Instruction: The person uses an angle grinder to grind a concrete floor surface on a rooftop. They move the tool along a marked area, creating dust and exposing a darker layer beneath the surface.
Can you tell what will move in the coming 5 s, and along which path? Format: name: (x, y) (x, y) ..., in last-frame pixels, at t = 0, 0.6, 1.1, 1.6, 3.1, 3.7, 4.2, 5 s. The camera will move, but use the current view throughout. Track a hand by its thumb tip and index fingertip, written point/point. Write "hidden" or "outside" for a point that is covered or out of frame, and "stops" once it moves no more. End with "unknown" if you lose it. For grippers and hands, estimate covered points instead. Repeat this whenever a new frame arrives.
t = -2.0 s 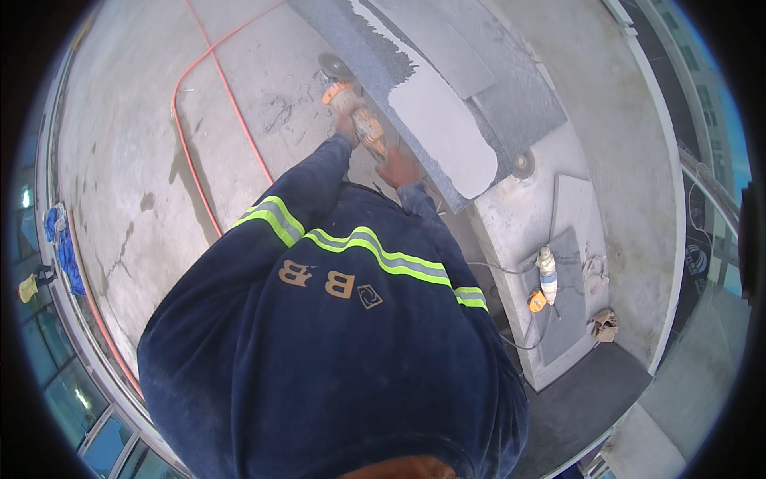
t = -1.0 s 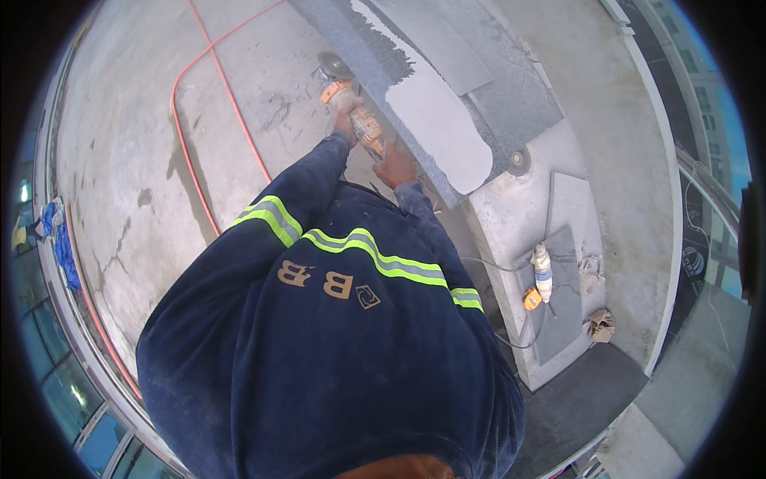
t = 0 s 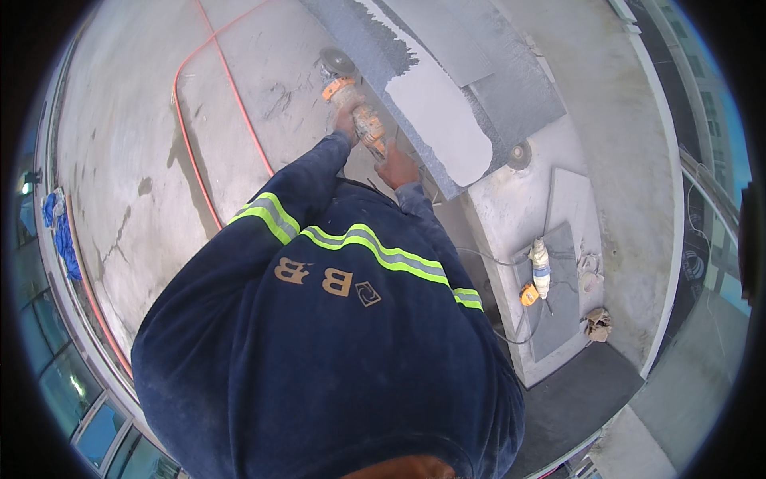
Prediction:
orange angle grinder: (356, 104) (355, 100) (361, 113) (365, 116) (363, 110) (365, 117) (361, 102) (364, 111)
left hand: (361, 98)/(364, 98) (362, 93)/(363, 95) (367, 107)/(369, 108) (371, 112)/(373, 112) (369, 104)/(371, 104) (371, 112)/(372, 112) (369, 97)/(371, 97) (370, 105)/(372, 104)
right hand: (378, 166)/(391, 146) (377, 161)/(393, 139) (385, 176)/(399, 152) (388, 181)/(403, 158) (388, 171)/(401, 151) (388, 181)/(404, 157) (387, 162)/(399, 142) (389, 172)/(403, 151)

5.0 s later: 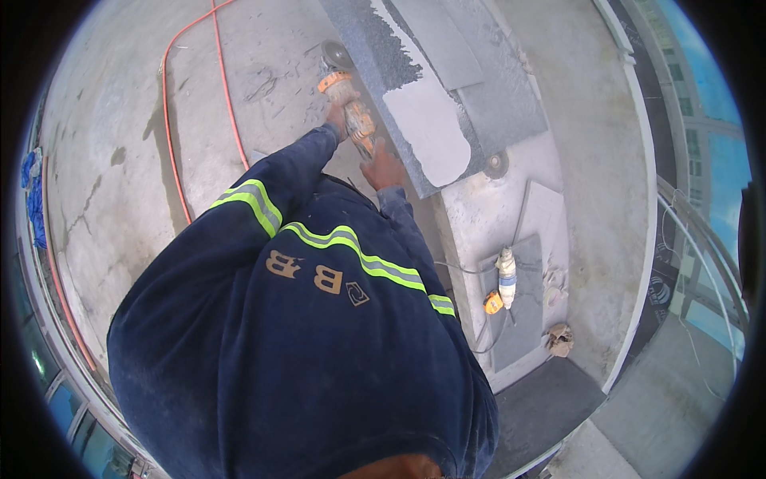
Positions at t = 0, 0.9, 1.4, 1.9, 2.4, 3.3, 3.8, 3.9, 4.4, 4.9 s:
orange angle grinder: (348, 101) (351, 120) (348, 99) (353, 117) (350, 103) (353, 115) (351, 106) (351, 111) stops
left hand: (355, 95)/(357, 95) (360, 115)/(359, 116) (358, 93)/(358, 94) (363, 112)/(362, 113) (358, 98)/(359, 98) (363, 112)/(362, 112) (360, 101)/(360, 102) (361, 107)/(361, 107) stops
right hand: (364, 165)/(380, 146) (370, 185)/(385, 166) (364, 164)/(383, 141) (370, 183)/(387, 163) (366, 167)/(382, 149) (369, 182)/(386, 160) (366, 172)/(383, 153) (368, 176)/(384, 158) (367, 182)/(384, 160) (373, 180)/(388, 161)

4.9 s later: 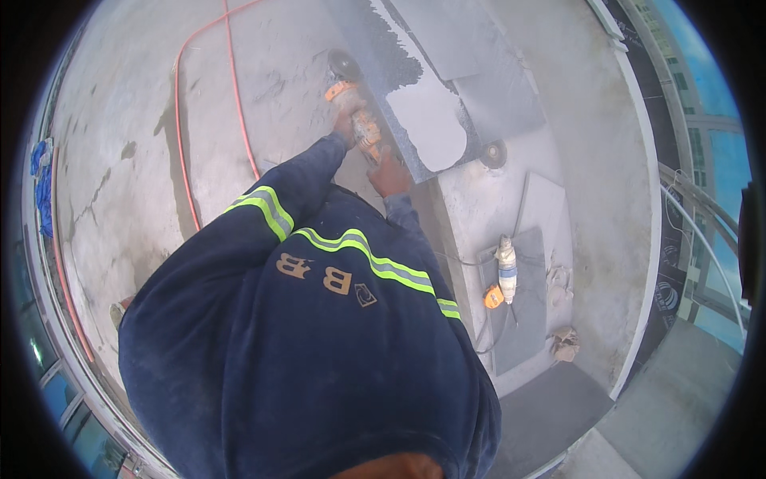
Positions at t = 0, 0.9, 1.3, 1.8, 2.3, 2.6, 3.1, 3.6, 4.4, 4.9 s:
left hand: (362, 104)/(363, 103) (362, 98)/(363, 98) (366, 114)/(366, 114) (362, 96)/(363, 98) (367, 116)/(366, 117) (366, 110)/(365, 110) (364, 105)/(363, 105) (367, 114)/(366, 115) (368, 119)/(367, 119) (366, 106)/(365, 107)
right hand: (372, 170)/(386, 151) (368, 166)/(385, 145) (372, 183)/(389, 164) (368, 164)/(384, 146) (373, 185)/(390, 163) (373, 178)/(389, 157) (370, 173)/(387, 156) (373, 184)/(390, 163) (374, 188)/(391, 166) (374, 173)/(387, 155)

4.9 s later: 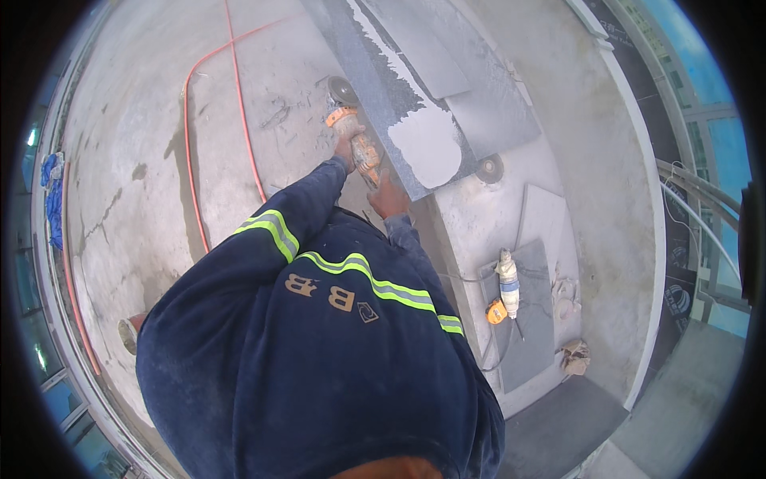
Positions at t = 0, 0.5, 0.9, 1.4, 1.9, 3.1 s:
orange angle grinder: (353, 132) (356, 140) (354, 129) (359, 151) (355, 137) (359, 144)
left hand: (363, 129)/(363, 130) (365, 138)/(365, 139) (363, 125)/(364, 126) (368, 148)/(368, 149) (361, 135)/(365, 135) (365, 141)/(368, 141)
right hand: (373, 194)/(386, 176) (373, 204)/(388, 185) (373, 191)/(385, 174) (378, 216)/(393, 198) (372, 202)/(388, 181) (378, 206)/(391, 190)

